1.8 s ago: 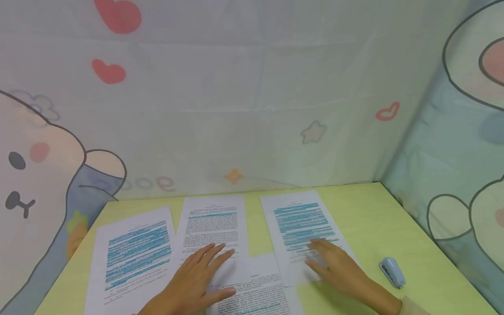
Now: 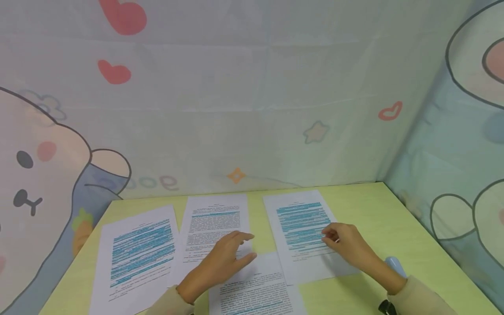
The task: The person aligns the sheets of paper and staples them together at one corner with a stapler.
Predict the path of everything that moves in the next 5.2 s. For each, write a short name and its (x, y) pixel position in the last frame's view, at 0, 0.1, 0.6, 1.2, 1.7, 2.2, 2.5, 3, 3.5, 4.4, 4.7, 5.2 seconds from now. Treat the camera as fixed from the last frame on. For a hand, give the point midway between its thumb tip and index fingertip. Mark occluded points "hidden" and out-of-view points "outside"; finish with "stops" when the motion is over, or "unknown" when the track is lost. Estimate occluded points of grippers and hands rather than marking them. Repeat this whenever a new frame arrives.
left hand: (253, 239) (254, 238) (260, 236) (266, 232) (267, 226) (269, 225) (269, 222) stops
right hand: (317, 233) (317, 232) (318, 230) (321, 225) (323, 220) (327, 216) (328, 213) (327, 211) stops

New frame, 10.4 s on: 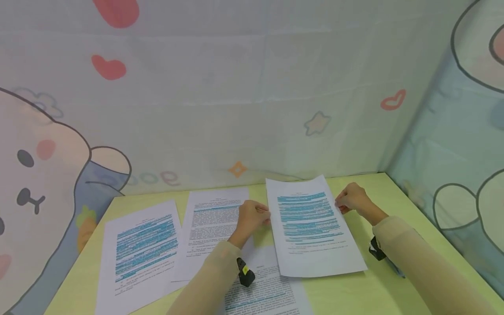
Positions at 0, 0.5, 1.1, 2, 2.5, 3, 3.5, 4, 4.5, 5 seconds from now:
left hand: (266, 209) (265, 211) (263, 215) (261, 221) (261, 225) (261, 232) (262, 239) (266, 246) (268, 249) (271, 251)
right hand: (329, 201) (328, 203) (329, 209) (329, 215) (330, 219) (331, 224) (334, 231) (337, 238) (339, 240) (340, 242)

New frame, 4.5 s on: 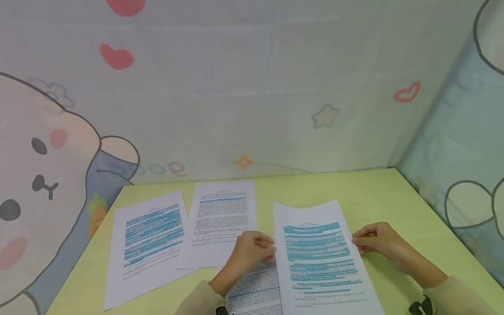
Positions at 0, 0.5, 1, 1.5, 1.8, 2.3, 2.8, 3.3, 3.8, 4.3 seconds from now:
left hand: (272, 242) (275, 243) (277, 244) (280, 245) (282, 245) (283, 245) (284, 246) (284, 248) (282, 250) (283, 255)
right hand: (344, 236) (344, 238) (347, 239) (350, 238) (352, 238) (353, 238) (354, 239) (353, 241) (354, 243) (356, 247)

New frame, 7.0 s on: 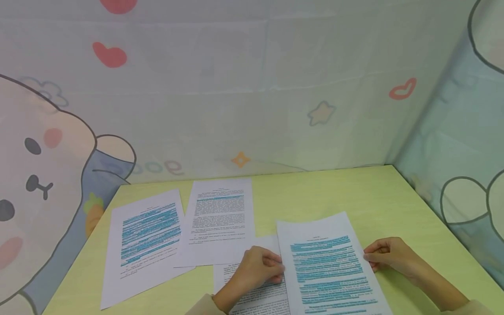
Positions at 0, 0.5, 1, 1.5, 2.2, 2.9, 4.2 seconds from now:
left hand: (281, 259) (280, 259) (277, 258) (271, 254) (257, 244) (243, 234) (215, 215)
right hand: (355, 251) (355, 250) (355, 250) (356, 249) (346, 239) (314, 224) (272, 207)

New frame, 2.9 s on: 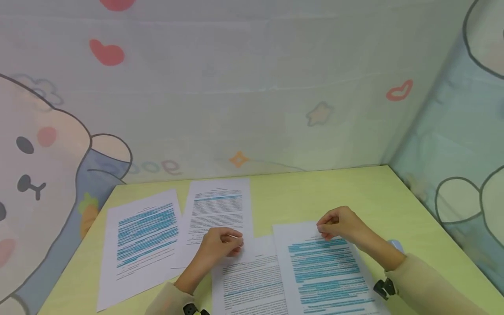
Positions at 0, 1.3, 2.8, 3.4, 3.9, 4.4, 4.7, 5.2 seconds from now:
left hand: (242, 234) (213, 215) (185, 208) (183, 209) (183, 210) stops
right hand: (312, 224) (270, 207) (254, 202) (252, 204) stops

